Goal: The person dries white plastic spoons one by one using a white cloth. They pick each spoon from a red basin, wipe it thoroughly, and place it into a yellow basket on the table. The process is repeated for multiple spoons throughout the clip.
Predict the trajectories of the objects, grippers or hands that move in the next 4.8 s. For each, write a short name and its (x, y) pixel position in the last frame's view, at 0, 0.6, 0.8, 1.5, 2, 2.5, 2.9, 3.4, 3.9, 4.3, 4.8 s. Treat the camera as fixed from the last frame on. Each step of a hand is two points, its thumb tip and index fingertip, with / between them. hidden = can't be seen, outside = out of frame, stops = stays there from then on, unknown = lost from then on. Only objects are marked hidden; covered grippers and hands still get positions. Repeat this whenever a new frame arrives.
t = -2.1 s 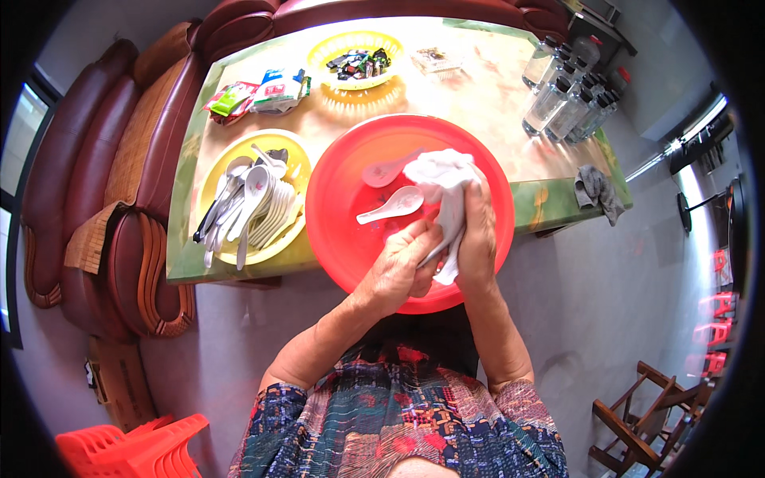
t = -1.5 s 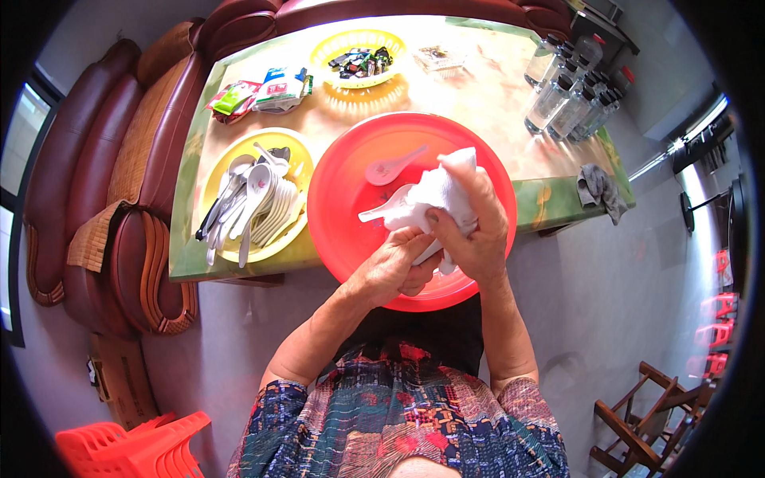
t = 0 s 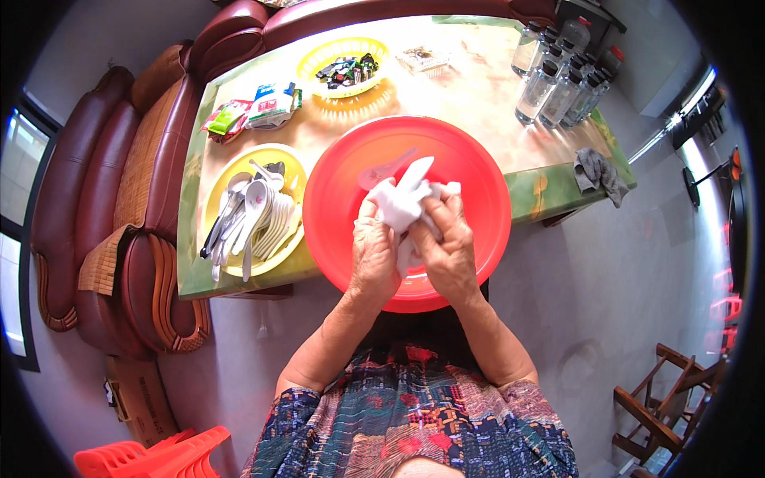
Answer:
white cloth: (406, 208) (426, 197) (405, 234) (395, 196) (412, 227) (407, 239) (428, 200) (447, 217) (439, 220) (445, 232) (443, 220)
white plastic spoon: (410, 182) (396, 221) (390, 207) (376, 203) (401, 204) (393, 192) (416, 250) (413, 221) (410, 222) (414, 231) (415, 218)
left hand: (381, 197)/(405, 179) (378, 197)/(410, 183) (367, 197)/(403, 192) (373, 195)/(396, 175) (408, 209)/(426, 178) (392, 193)/(405, 170) (414, 220)/(426, 208) (406, 234)/(411, 213) (404, 240)/(405, 220) (412, 241)/(410, 225) (417, 228)/(423, 218)
right hand: (416, 225)/(411, 198) (403, 222)/(401, 191) (402, 255)/(393, 231) (408, 211)/(400, 193) (426, 223)/(424, 207) (414, 233)/(413, 211) (422, 209)/(420, 184) (433, 233)/(432, 206) (431, 254)/(418, 231) (431, 251)/(428, 221) (431, 224)/(434, 203)

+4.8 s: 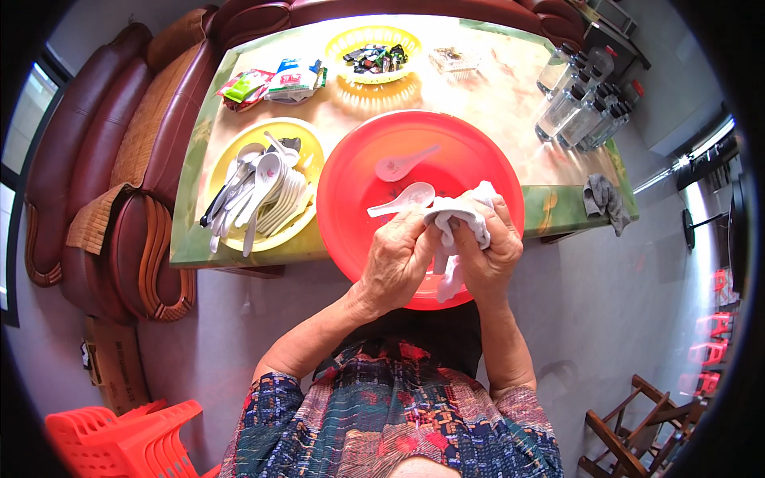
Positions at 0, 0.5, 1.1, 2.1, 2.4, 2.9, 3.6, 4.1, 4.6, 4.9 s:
white cloth: (464, 221) (455, 241) (443, 229) (439, 214) (440, 231) (431, 212) (445, 244) (446, 252) (446, 252) (469, 239)
white plastic spoon: (435, 215) (424, 215) (422, 212) (413, 220) (409, 215) (416, 228) (415, 233) (405, 223) (411, 203) (423, 205)
left hand: (437, 226)/(443, 216) (416, 199)/(420, 191) (417, 205)/(421, 203) (410, 202)/(413, 202) (403, 199)/(409, 204) (414, 212)/(415, 213) (407, 211)/(408, 212) (389, 190)/(391, 192) (424, 218)/(437, 220) (419, 220)/(435, 232)
right hand: (450, 224)/(457, 204) (434, 240)/(433, 233) (424, 220)/(420, 217) (421, 234)/(421, 205) (429, 264)/(427, 230) (432, 219)/(435, 196) (434, 249)/(440, 242) (431, 261)/(427, 255) (429, 246)/(424, 242) (464, 234)/(467, 218)

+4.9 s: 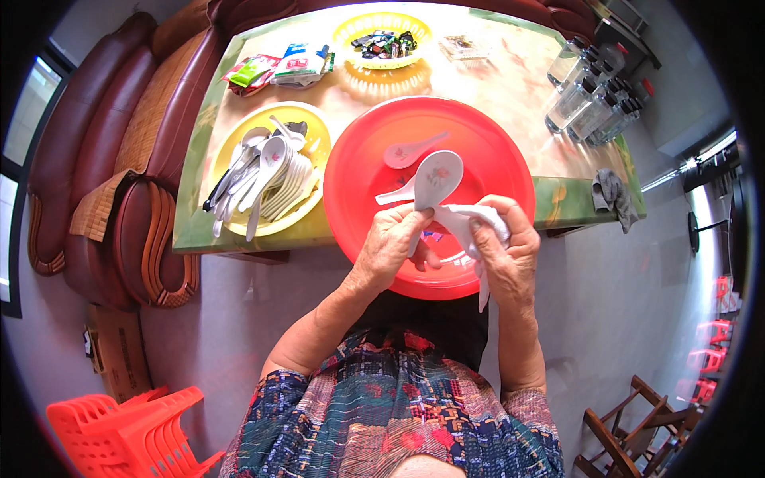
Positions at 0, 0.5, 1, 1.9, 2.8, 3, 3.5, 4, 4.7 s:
white cloth: (478, 227) (469, 188) (475, 180) (470, 204) (480, 175) (486, 182) (444, 215) (468, 191) (453, 220)
white plastic spoon: (432, 191) (436, 198) (442, 209) (458, 187) (463, 216) (461, 208) (449, 189) (436, 183) (438, 183)
left hand: (427, 206)/(443, 219) (431, 221)/(434, 243) (437, 230)/(448, 245) (438, 212)/(449, 211) (459, 237)/(464, 221) (450, 233)/(455, 225) (422, 205)/(435, 203) (418, 198)/(442, 194) (414, 189)/(453, 195)
right hand: (473, 221)/(477, 206) (452, 207)/(451, 187) (458, 189)/(463, 174) (456, 221)/(458, 195) (472, 181)/(471, 169) (496, 165)/(476, 168) (440, 229)/(443, 209) (456, 216)/(452, 185) (450, 212)/(444, 186)

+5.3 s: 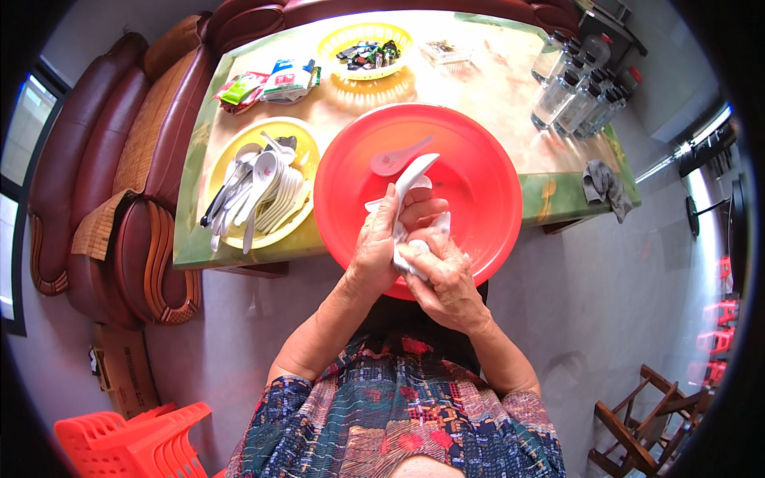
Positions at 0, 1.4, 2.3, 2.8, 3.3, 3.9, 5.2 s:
white cloth: (418, 251) (451, 231) (450, 233) (461, 229) (471, 230) (510, 243) (476, 175)
white plastic spoon: (406, 185) (262, 168) (262, 174) stops
white plastic spoon: (382, 201) (382, 201) (382, 201) (402, 191) (407, 192) (408, 154) (426, 179)
left hand: (390, 188)/(426, 183) (268, 188)/(259, 177) (267, 202)/(252, 179) (384, 217)/(383, 196) (388, 202)/(375, 206) (369, 161)/(364, 172) (400, 203)/(402, 213)
right hand: (410, 272)/(399, 248) (454, 251)/(444, 228) (453, 255)/(443, 230) (460, 242)/(456, 218) (470, 236)/(469, 212) (518, 239)/(514, 223) (465, 195)/(474, 172)

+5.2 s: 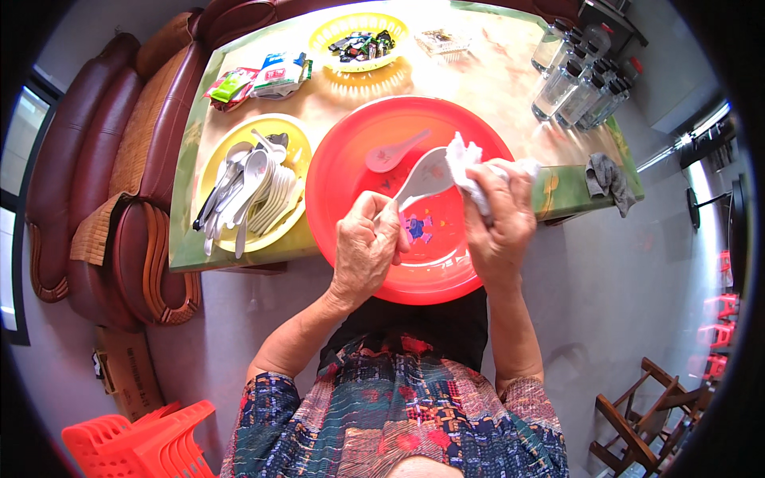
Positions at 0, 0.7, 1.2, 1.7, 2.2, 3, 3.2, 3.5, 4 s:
white cloth: (476, 173) (439, 169) (462, 158) (448, 175) (438, 165) (452, 176) (429, 201) (457, 186) (410, 245)
white plastic spoon: (421, 183) (417, 180) (431, 188) (423, 172) (430, 193) (419, 192) (427, 177) (409, 203) (407, 200)
left hand: (396, 204)/(398, 214) (402, 207)/(407, 222) (414, 221)/(421, 231) (421, 198)/(432, 214) (420, 210)/(431, 227) (425, 219)/(412, 183) (405, 210)/(410, 180) (384, 202)/(420, 201) (380, 200)/(421, 199)
right hand: (464, 194)/(473, 170) (427, 194)/(422, 178) (457, 163)/(452, 149) (431, 199)/(444, 172) (458, 156)/(428, 145) (458, 162)/(455, 137) (423, 215)/(434, 187) (453, 198)/(462, 178) (408, 271)/(401, 244)

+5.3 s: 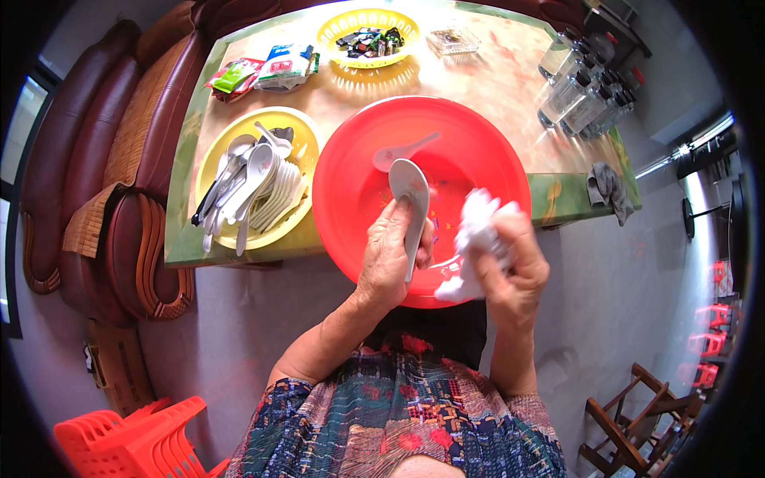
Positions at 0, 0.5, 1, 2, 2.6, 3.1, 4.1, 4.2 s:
white cloth: (478, 233) (454, 195) (442, 198) (452, 205) (445, 178) (439, 192) (450, 203) (450, 203)
white plastic spoon: (412, 206) (455, 238) (439, 250) (425, 193) (419, 226) (418, 245) (427, 257) (420, 254)
left hand: (401, 200)/(431, 201) (446, 235)/(465, 256) (440, 227)/(461, 223) (400, 193)/(439, 179) (399, 192)/(448, 203) (403, 197)/(443, 201) (406, 208)/(454, 216) (405, 206)/(452, 224)
right hand: (470, 255)/(482, 226) (462, 196)/(447, 176) (443, 218)/(443, 189) (427, 229)/(425, 204) (443, 198)/(445, 177) (435, 215)/(429, 199) (449, 232)/(440, 204) (442, 230)/(430, 203)

